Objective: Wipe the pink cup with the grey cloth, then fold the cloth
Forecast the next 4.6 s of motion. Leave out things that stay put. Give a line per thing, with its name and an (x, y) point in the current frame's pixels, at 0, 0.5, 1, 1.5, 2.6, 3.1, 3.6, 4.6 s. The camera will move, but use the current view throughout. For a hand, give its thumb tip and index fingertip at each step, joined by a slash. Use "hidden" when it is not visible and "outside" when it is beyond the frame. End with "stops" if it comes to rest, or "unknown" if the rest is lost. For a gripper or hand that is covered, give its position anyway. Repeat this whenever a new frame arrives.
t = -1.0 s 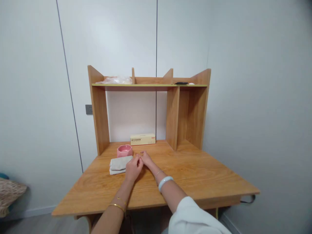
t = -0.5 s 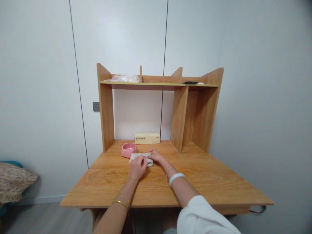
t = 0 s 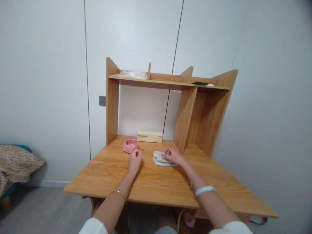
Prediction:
pink cup: (131, 146) (131, 146) (135, 146) (139, 147) (139, 148) (141, 149) (144, 150) (146, 154)
grey cloth: (163, 159) (159, 158) (160, 158) (158, 159) (159, 149) (155, 154) (157, 158) (162, 159)
left hand: (138, 152)/(140, 156) (131, 145)/(125, 145) unknown
right hand: (162, 159)/(164, 155) (163, 161)/(163, 158) (166, 158)/(165, 157) (162, 151)/(160, 151) (162, 141)/(161, 141) (147, 150)/(147, 151) (149, 153)/(154, 148) (152, 153)/(156, 144)

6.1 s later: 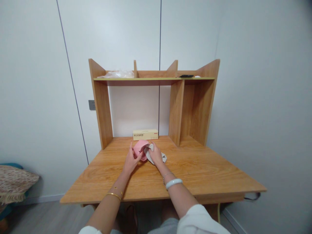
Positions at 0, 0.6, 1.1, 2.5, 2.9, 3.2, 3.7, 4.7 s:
left hand: (142, 155)/(133, 142) (142, 154)/(134, 144) (140, 155)/(135, 144) (143, 157)/(137, 147) (144, 157)/(138, 148) (143, 157)/(137, 147) (144, 156)/(135, 144) (145, 157)/(137, 150)

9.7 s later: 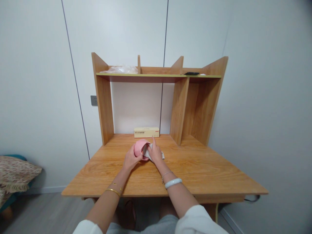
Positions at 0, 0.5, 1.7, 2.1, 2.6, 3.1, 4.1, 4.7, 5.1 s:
pink cup: (141, 148) (142, 144) (142, 148) (144, 142) (142, 146) (142, 148) (142, 148) (142, 144) (140, 146)

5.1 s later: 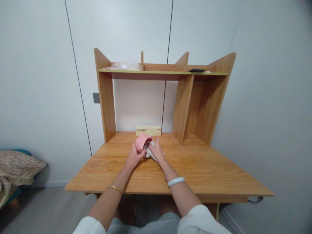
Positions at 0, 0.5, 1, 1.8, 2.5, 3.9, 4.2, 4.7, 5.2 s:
pink cup: (142, 144) (143, 146) (145, 142) (143, 146) (146, 141) (146, 142) (142, 143) (145, 147) (147, 140)

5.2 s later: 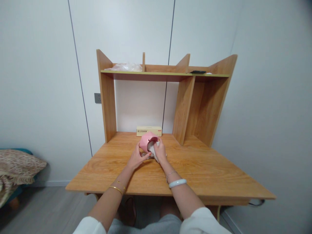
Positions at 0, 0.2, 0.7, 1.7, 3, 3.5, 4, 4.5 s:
pink cup: (148, 141) (144, 144) (143, 147) (144, 145) (144, 143) (143, 146) (144, 148) (141, 146)
left hand: (149, 153)/(142, 142) (148, 152)/(141, 144) (146, 152)/(141, 145) (146, 152)/(141, 147) (146, 152)/(140, 147) (144, 152)/(139, 148) (147, 153)/(141, 149) (143, 150)/(138, 148)

